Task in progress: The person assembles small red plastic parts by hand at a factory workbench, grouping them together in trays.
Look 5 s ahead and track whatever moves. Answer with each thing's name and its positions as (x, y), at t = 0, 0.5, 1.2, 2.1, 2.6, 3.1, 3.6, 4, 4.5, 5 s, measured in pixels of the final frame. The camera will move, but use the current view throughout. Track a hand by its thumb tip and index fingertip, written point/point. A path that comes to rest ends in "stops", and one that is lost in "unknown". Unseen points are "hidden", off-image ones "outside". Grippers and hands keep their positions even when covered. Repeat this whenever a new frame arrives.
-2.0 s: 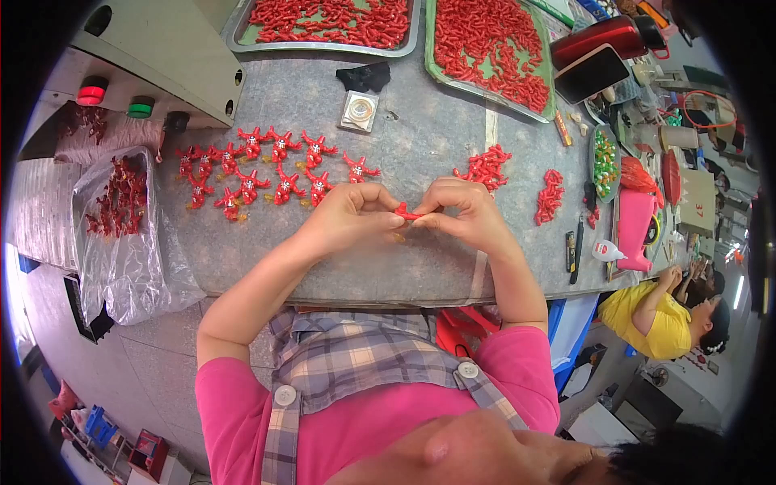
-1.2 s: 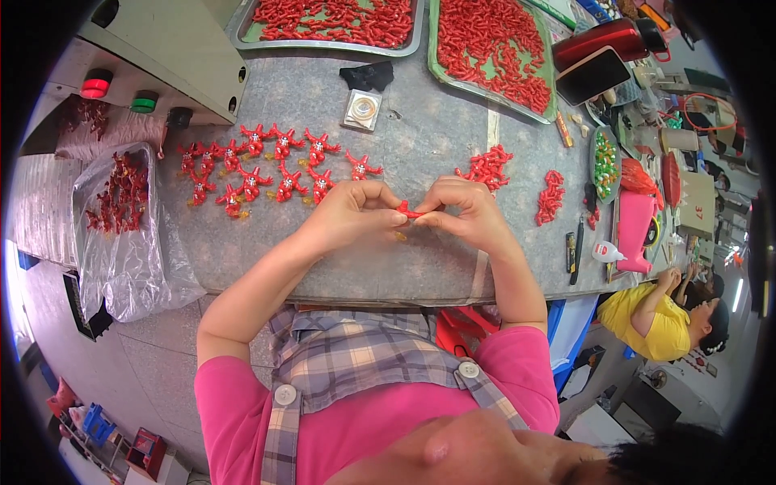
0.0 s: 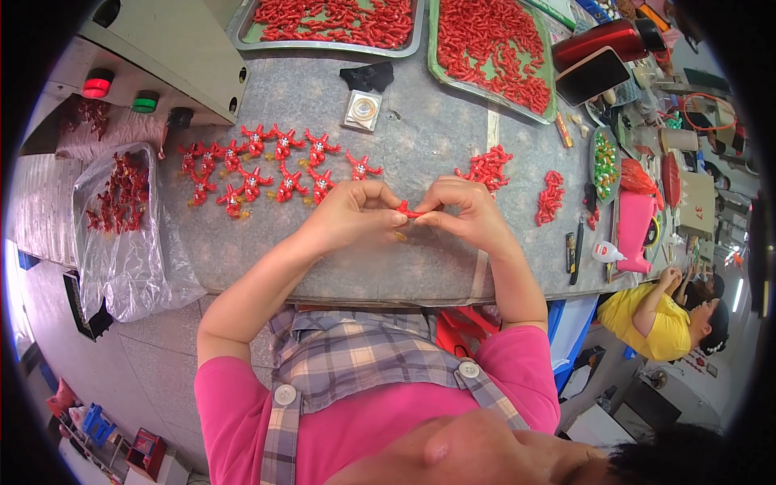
red toy figure body: (403, 212) (403, 211) (412, 209) (404, 200) (386, 198) (385, 184) (410, 208) (399, 192) (396, 190) (393, 183)
small red toy arm: hidden hidden hidden hidden hidden hidden (433, 187) (420, 191) stops
left hand: (404, 213)/(400, 214) (405, 213)/(399, 213) (405, 206)/(420, 210) (403, 216)/(398, 198) (392, 209)/(389, 196) (391, 195)/(392, 181) (407, 222)/(417, 204) (398, 208)/(408, 194) (389, 191)/(404, 190) (386, 182)/(401, 183)

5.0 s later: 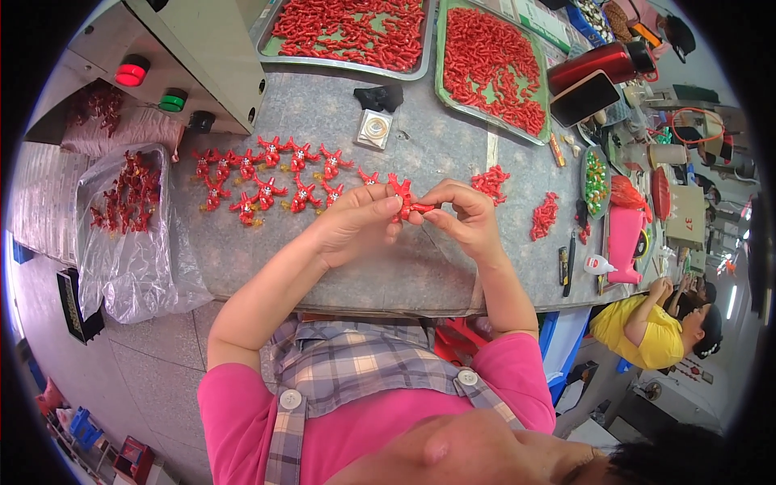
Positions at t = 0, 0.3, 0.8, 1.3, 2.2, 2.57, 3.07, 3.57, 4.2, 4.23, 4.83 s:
red toy figure body: (404, 198) (364, 154) (329, 134) (339, 133) (393, 189) (393, 195) (394, 200) (395, 207) (407, 232) stops
small red toy arm: (424, 209) (409, 146) (387, 124) (393, 124) (416, 190) (414, 195) (415, 203) (415, 211) (418, 232) stops
left hand: (397, 197)/(411, 198) (368, 162)/(376, 158) (329, 137)/(334, 133) (341, 141)/(346, 136) (398, 201)/(395, 180) (397, 206)/(395, 184) (398, 212)/(397, 192) (395, 217)/(395, 199) (404, 237)/(405, 224) stops
right hand: (424, 214)/(422, 201) (416, 156)/(416, 144) (405, 130)/(395, 123) (406, 132)/(404, 127) (420, 198)/(418, 190) (416, 201)/(414, 193) (414, 212)/(417, 200) (414, 218)/(418, 205) (421, 240)/(427, 229) stops

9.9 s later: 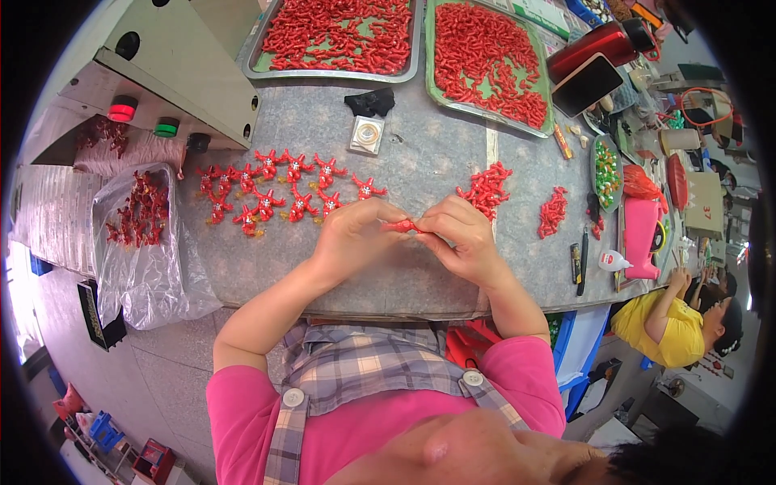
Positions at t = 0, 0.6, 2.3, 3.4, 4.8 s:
red toy figure body: (404, 226) (403, 222) (402, 218) (298, 208) (221, 239)
right hand: (418, 236)/(422, 226) (417, 233)/(422, 221) (416, 228)/(417, 221) (432, 214)/(430, 197) (412, 218)/(409, 209)

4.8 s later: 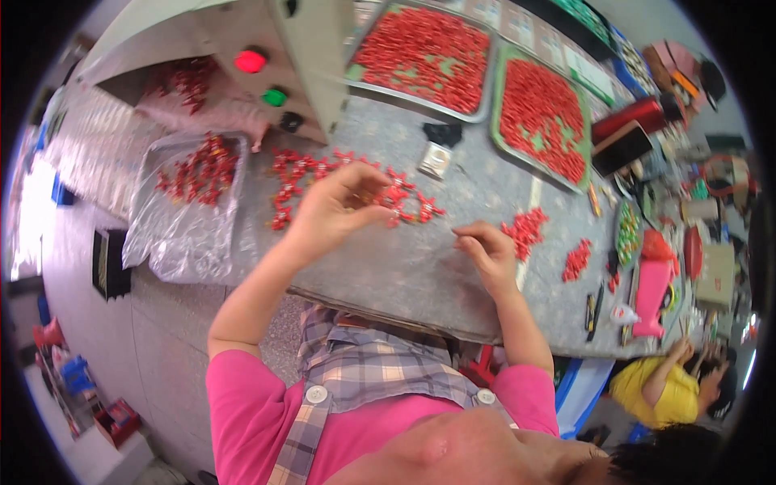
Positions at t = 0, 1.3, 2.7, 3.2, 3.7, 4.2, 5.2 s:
red toy figure body: (390, 198) (451, 214) (447, 221) (449, 223) (446, 216) (447, 212) (454, 213)
small red toy arm: hidden hidden (463, 228) (465, 234) (462, 218) (469, 210) (483, 193)
left hand: (387, 212)/(383, 181) (451, 214)/(461, 210) (456, 231)/(458, 229) (459, 225)/(458, 236) (451, 214)/(455, 225) (458, 213)/(463, 222) (455, 209)/(469, 207)
right hand: (459, 240)/(458, 232) (520, 217)/(523, 213) (469, 235)/(471, 220) (466, 241)/(469, 225) (467, 221)/(469, 211) (443, 157)/(448, 152) (486, 194)/(487, 188)

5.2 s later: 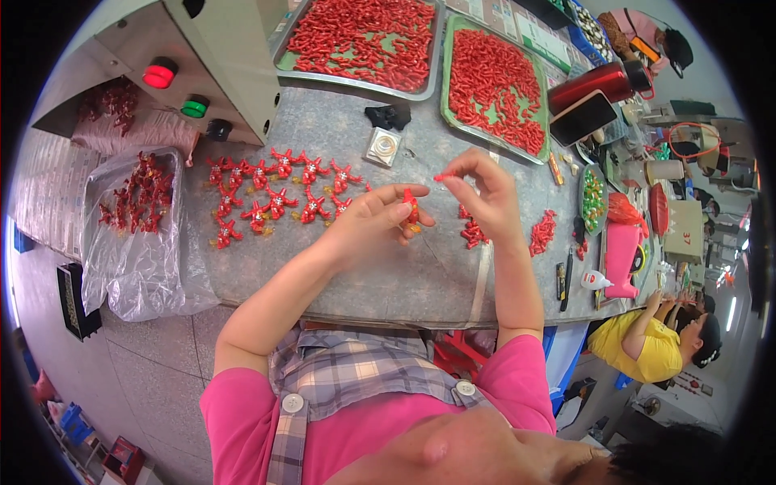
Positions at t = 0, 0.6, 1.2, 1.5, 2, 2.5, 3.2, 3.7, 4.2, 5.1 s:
red toy figure body: (410, 204) (415, 216) (414, 221) (416, 224) (415, 225) (414, 227) (412, 225) (411, 224) (412, 224) (427, 217)
small red toy arm: (440, 178) (433, 217) (431, 224) (428, 226) (427, 230) (425, 233) (423, 229) (423, 229) (423, 228) (439, 220)
left hand: (411, 201)/(426, 193) (413, 222)/(416, 211) (414, 231)/(416, 216) (412, 233)/(413, 218) (410, 235)/(413, 220) (410, 236)/(412, 226) (410, 234)/(410, 224) (408, 232)/(408, 225) (411, 233)/(411, 224) (427, 226)/(424, 217)
right hand: (443, 179)/(444, 173) (436, 223)/(436, 213) (440, 229)/(442, 218) (447, 233)/(439, 218) (445, 236)/(437, 219) (433, 236)/(434, 226) (428, 235)/(429, 227) unknown

